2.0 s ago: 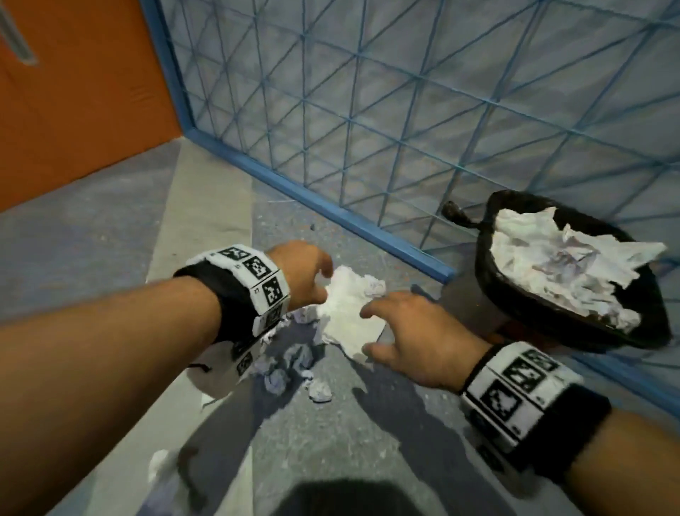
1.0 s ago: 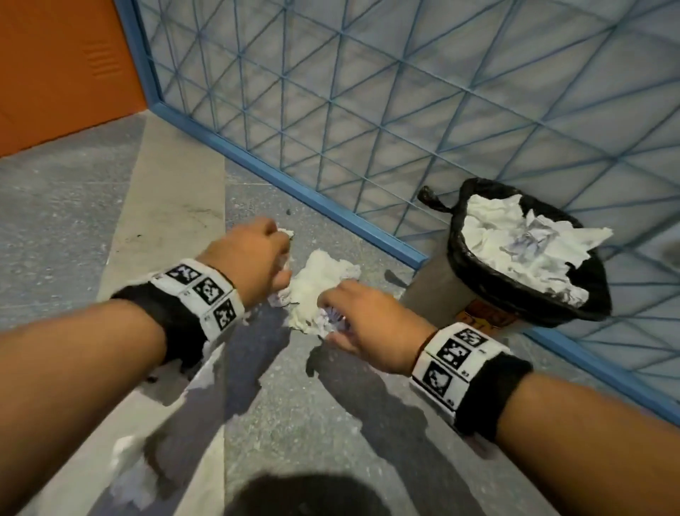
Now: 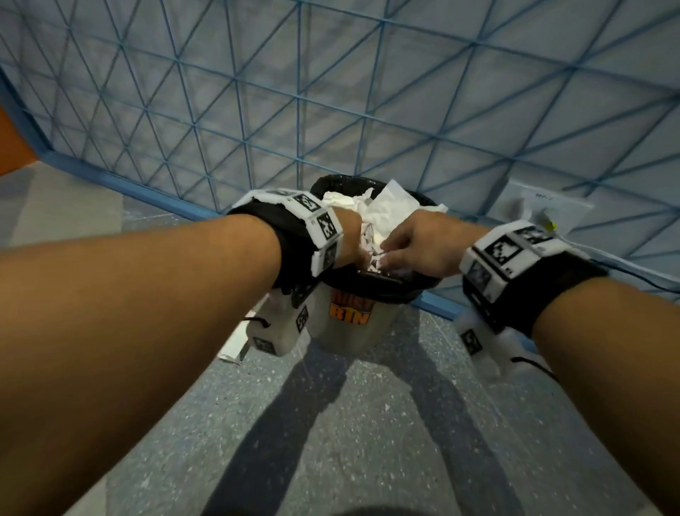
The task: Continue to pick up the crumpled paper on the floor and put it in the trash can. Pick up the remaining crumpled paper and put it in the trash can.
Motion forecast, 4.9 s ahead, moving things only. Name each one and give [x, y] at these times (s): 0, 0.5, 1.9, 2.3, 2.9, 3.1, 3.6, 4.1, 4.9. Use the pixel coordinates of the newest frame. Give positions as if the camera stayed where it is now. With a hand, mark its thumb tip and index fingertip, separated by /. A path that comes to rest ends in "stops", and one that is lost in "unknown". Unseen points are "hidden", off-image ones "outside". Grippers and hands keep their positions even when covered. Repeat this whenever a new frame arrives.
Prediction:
white tissue wad: outside outside [18, 403] [182, 201] hidden hidden hidden hidden hidden
flat white paper scrap: [19, 432] [19, 432] [69, 414] [187, 235] hidden hidden hidden hidden hidden
crumpled white tissue: hidden hidden [48, 333] [48, 333] [48, 333] [48, 333] [48, 333] [48, 333] [154, 143]
torn white tissue piece: [229, 294] [229, 294] [229, 294] [229, 294] [229, 294] [229, 294] [229, 294] [229, 294] [236, 209]
left hand: [373, 253]/[357, 239] [154, 327]/[153, 292] [31, 408]/[41, 382] [203, 206]/[198, 193] [369, 237]/[356, 228] [367, 228]/[357, 238] [168, 222]/[174, 215] [113, 351]/[132, 298] [162, 164]/[167, 152]
right hand: [380, 261]/[380, 251] [209, 268]/[218, 251] [91, 424]/[88, 428] [216, 262]/[221, 257] [382, 235]/[398, 250] [407, 229]/[400, 233] [227, 176]/[234, 164] [178, 346]/[217, 299] [220, 199]/[210, 190]

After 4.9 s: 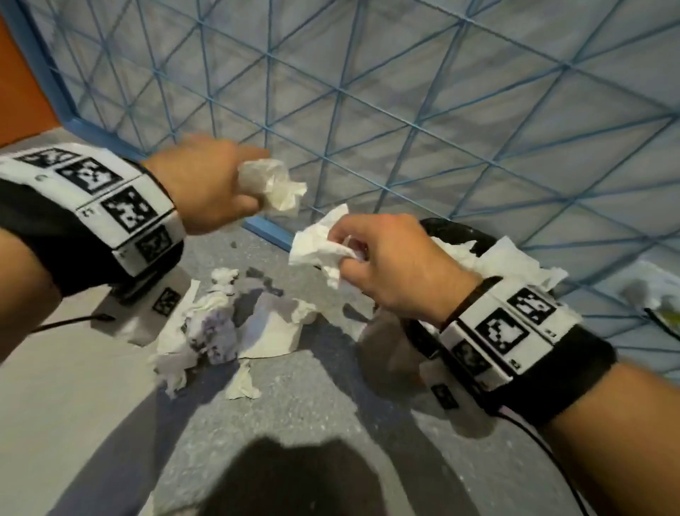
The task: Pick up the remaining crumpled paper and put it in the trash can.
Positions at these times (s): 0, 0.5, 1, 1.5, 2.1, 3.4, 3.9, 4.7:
crumpled white tissue: [272, 185] [492, 283] hidden hidden hidden hidden hidden hidden
torn white tissue piece: [321, 245] [493, 285] hidden hidden hidden hidden hidden hidden
long white tissue strip: [175, 343] [175, 343] [175, 343] [175, 343] [152, 336] [457, 233] hidden hidden
small tissue scrap: [242, 383] [242, 383] [242, 383] [242, 383] [215, 381] hidden hidden hidden
left hand: [267, 203]/[269, 184] [460, 297]/[464, 279] [479, 270]/[491, 213] [173, 310]/[182, 275] [175, 398]/[179, 381] [469, 293]/[451, 265] [495, 261]/[488, 247] [226, 362]/[231, 329]
right hand: [338, 260]/[324, 244] [481, 309]/[484, 312] [558, 274]/[539, 233] [260, 274]/[261, 251] [225, 380]/[214, 368] [497, 307]/[485, 308] [512, 276]/[514, 263] [276, 343]/[292, 307]

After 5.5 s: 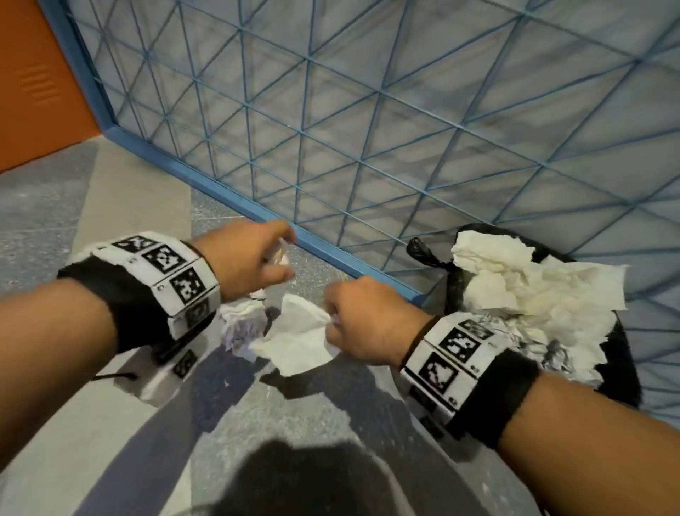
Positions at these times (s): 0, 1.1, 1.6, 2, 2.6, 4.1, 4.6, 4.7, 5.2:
flat white paper sheet: [295, 336] [547, 307] hidden hidden hidden hidden hidden hidden hidden
large crumpled printed paper: [243, 325] [243, 325] [243, 325] [260, 319] [248, 361] hidden hidden hidden hidden
small crumpled printed scrap: [311, 315] [311, 315] [311, 315] [299, 312] [293, 368] hidden hidden hidden hidden
tiny white paper wad: [257, 281] [257, 281] [257, 281] [257, 281] [257, 281] [257, 281] [257, 281] [254, 285] [242, 308]
left hand: [299, 273]/[295, 243] [507, 303]/[513, 276] [310, 261]/[306, 240] [259, 360]/[264, 315] [242, 371]/[247, 357] [516, 276]/[514, 256] [263, 287]/[268, 261] [267, 298]/[275, 271] [232, 301]/[241, 300]
right hand: [329, 325]/[329, 318] [552, 318]/[561, 328] [368, 263]/[372, 250] [293, 328]/[300, 304] [298, 380]/[290, 360] [585, 276]/[570, 269] [288, 320]/[288, 312] [276, 324]/[279, 312] [237, 307]/[245, 303]

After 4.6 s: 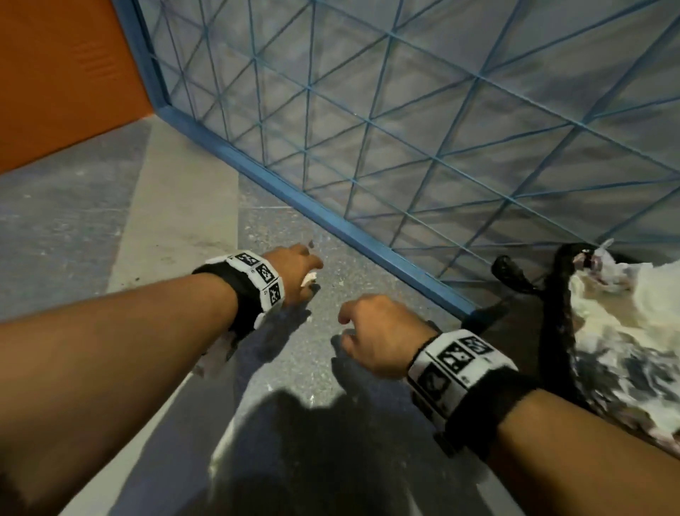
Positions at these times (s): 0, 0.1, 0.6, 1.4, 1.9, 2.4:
tiny white paper wad: [309, 279] [305, 283] [286, 307] [422, 195] hidden hidden
left hand: [313, 291]/[319, 262] [314, 301]/[323, 271] [278, 301]/[286, 299] [442, 200]/[436, 173] [621, 364]/[611, 347] outside/[663, 313]
right hand: [343, 335]/[341, 324] [327, 334]/[328, 320] [282, 308]/[290, 303] [449, 325]/[437, 301] outside outside

